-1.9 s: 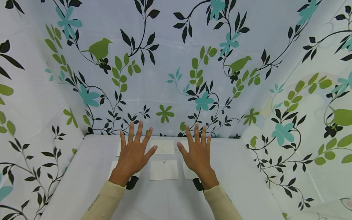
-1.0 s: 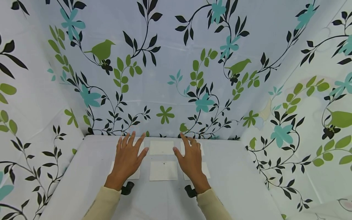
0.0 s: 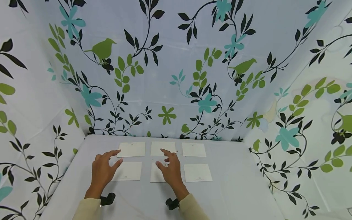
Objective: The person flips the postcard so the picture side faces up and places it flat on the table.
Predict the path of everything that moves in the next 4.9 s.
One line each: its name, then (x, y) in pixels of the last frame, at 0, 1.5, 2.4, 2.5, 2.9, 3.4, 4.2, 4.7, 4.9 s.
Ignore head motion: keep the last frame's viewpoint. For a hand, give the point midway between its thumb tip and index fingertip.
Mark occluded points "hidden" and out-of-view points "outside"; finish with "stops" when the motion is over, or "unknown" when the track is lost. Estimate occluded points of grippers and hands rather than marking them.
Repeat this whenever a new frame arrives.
white postcard with large black characters: (127, 171) (127, 171) (128, 169) (128, 169) (128, 169) (128, 167) (129, 164) (129, 166) (128, 167)
left hand: (118, 155) (114, 167) (113, 167) (113, 167) (113, 165) (112, 165) (111, 163) (111, 165) (111, 167)
right hand: (156, 155) (136, 168) (139, 167) stops

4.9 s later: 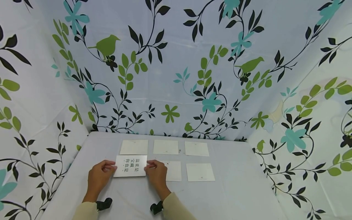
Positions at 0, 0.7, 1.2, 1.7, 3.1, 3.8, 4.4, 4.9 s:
left hand: (113, 165) (112, 167) (113, 166) (130, 164) (151, 170) (150, 170) (151, 167) (150, 164)
right hand: (143, 164) (143, 168) (147, 166) (157, 164) (175, 171) (175, 168) (177, 166) (177, 164)

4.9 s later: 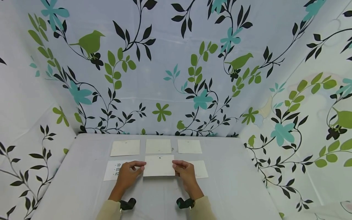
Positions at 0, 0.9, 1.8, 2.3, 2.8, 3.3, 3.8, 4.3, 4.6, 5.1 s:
left hand: (142, 165) (141, 162) (140, 160) (140, 162) (141, 166) (141, 167) (141, 167) (154, 166) (162, 166) (173, 169)
right hand: (170, 163) (171, 161) (170, 161) (170, 163) (170, 166) (170, 168) (172, 168) (184, 165) (189, 164) (198, 167)

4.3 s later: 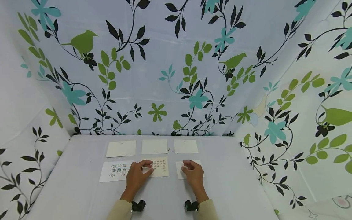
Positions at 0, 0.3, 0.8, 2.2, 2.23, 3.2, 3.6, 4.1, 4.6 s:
left hand: (150, 166) (158, 166) (169, 168) (176, 171) (176, 171) (175, 164) (174, 163) stops
right hand: (180, 164) (185, 164) (194, 166) (200, 166) (200, 167) (201, 163) stops

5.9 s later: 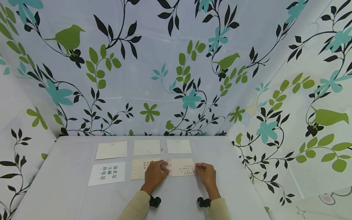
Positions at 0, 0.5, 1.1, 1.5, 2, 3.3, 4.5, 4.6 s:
left hand: (165, 167) (165, 155) (167, 149) (167, 148) (168, 150) (166, 144) (164, 144) (164, 144)
right hand: (192, 167) (191, 156) (188, 147) (187, 147) (186, 148) (191, 147) stops

